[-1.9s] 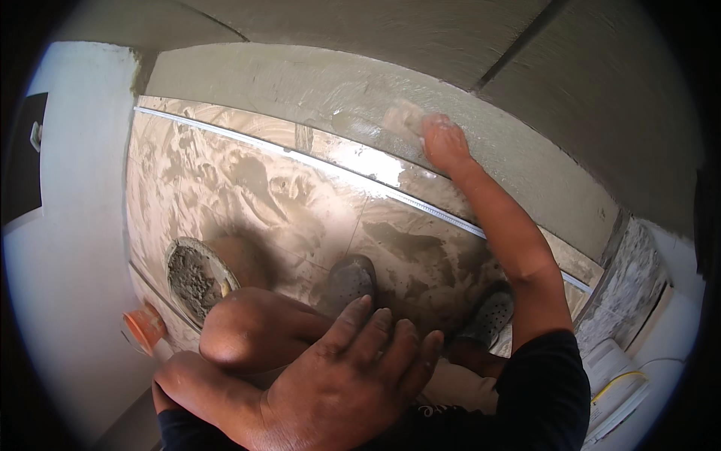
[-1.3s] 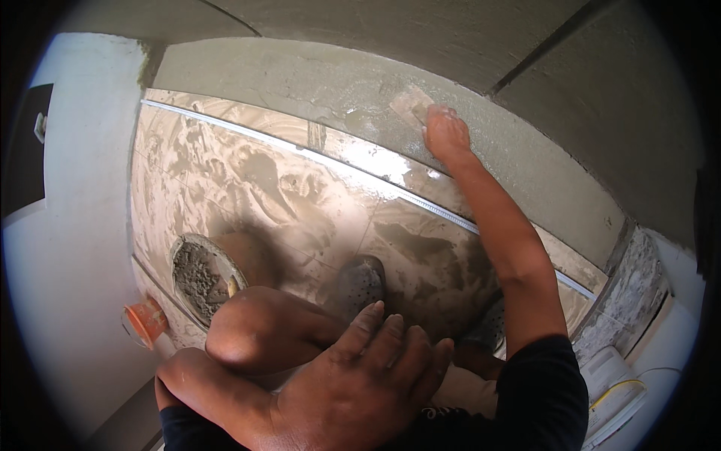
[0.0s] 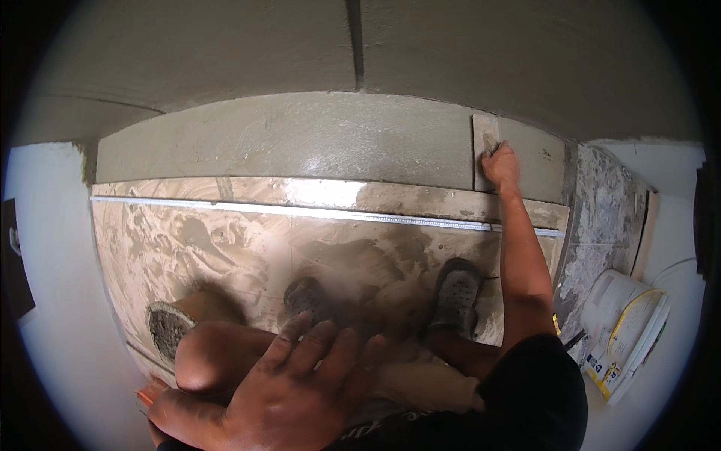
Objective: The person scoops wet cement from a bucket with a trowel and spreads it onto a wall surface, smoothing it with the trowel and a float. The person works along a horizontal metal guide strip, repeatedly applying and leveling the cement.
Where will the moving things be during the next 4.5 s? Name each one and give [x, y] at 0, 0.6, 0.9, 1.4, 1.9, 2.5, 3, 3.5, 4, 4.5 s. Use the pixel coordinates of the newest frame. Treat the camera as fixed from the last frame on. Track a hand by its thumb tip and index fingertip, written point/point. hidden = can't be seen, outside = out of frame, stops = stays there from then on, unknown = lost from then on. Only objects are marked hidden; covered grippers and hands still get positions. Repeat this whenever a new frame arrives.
rectangular cement float: [487, 152] [478, 148] [428, 139] [349, 126] [326, 121] [451, 140] [415, 142] [455, 144] [403, 135] [348, 130]
left hand: [359, 397]/[382, 343] [315, 387]/[353, 340] [314, 390]/[354, 346] [280, 397]/[303, 346] [274, 382]/[314, 344] [361, 400]/[404, 349] [422, 390]/[430, 350] [384, 411]/[404, 371] [330, 408]/[359, 365] [272, 389]/[318, 350]
right hand: [487, 153]/[500, 150] [477, 146]/[490, 144] [426, 138]/[441, 135] [342, 132]/[357, 126] [323, 130]/[332, 119] [445, 136]/[465, 130] [413, 142]/[429, 129] [452, 142]/[467, 138] [398, 135]/[415, 125] [348, 129]/[359, 117]

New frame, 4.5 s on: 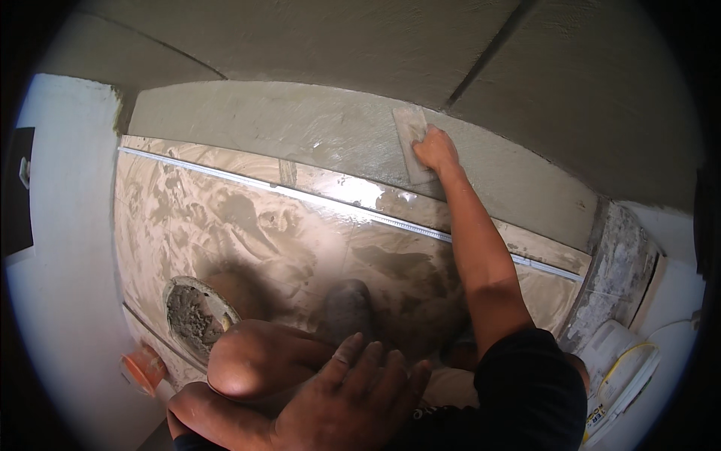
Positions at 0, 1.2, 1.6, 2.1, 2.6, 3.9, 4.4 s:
rectangular cement float: [416, 144] [488, 171] [416, 142] [374, 130] [411, 134] [375, 137] [327, 152]
left hand: [334, 393]/[403, 356] [219, 371]/[364, 353] [203, 339]/[347, 313] [213, 369]/[338, 321] [234, 402]/[333, 320] [282, 415]/[328, 333] [218, 398]/[303, 334]
right hand: [417, 143]/[428, 134] [485, 170]/[501, 168] [405, 149]/[424, 145] [366, 143]/[385, 136] [400, 143]/[419, 140] [382, 148]/[382, 141] [339, 154]/[340, 153]

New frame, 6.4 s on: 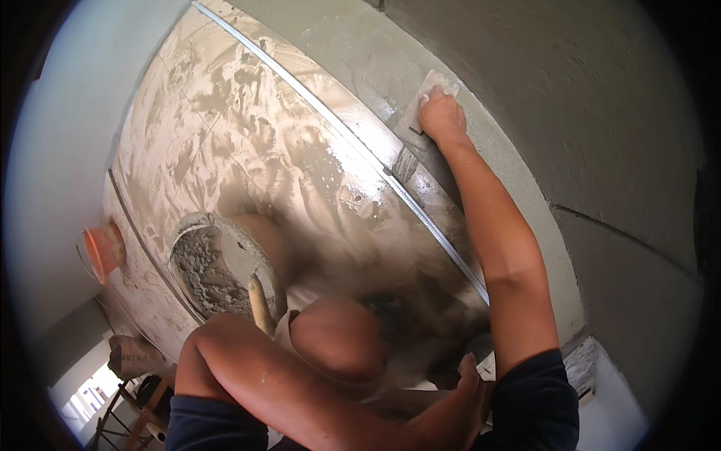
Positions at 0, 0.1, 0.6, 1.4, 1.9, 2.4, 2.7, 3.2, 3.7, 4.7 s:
rectangular cement float: [427, 109] [426, 110] [465, 140] [402, 80] [466, 150] [515, 226] [483, 178] [407, 83] [428, 96] [497, 193]
left hand: [437, 414]/[454, 384] [445, 413]/[462, 383] [469, 440]/[484, 405] outside outside outside outside outside outside outside
right hand: [429, 101]/[433, 99] [425, 112]/[424, 101] [452, 151]/[452, 147] [400, 76]/[392, 77] [459, 152]/[459, 150] [514, 231]/[505, 223] [487, 179]/[477, 169] [401, 82]/[392, 79] [411, 105]/[409, 95] [491, 200]/[486, 194]

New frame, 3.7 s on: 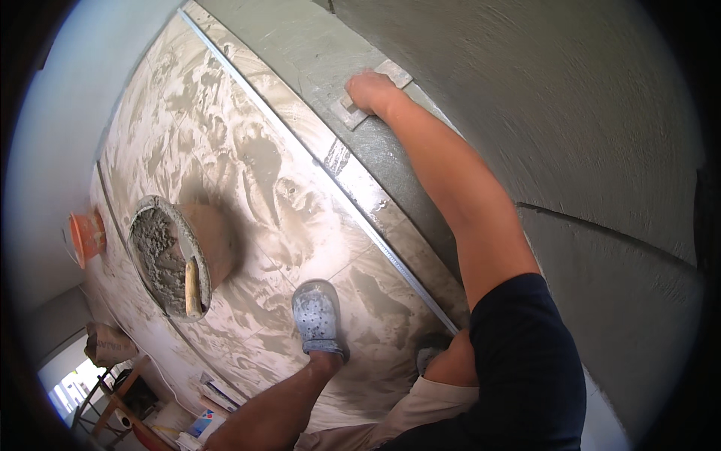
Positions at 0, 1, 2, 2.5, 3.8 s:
rectangular cement float: [370, 95] [446, 192] [475, 258] [400, 138] [512, 299]
left hand: outside outside outside outside [221, 346]/[203, 318]
right hand: [350, 104]/[351, 95] [437, 200]/[433, 194] [484, 263]/[473, 250] [389, 139]/[382, 136] [507, 308]/[500, 296]

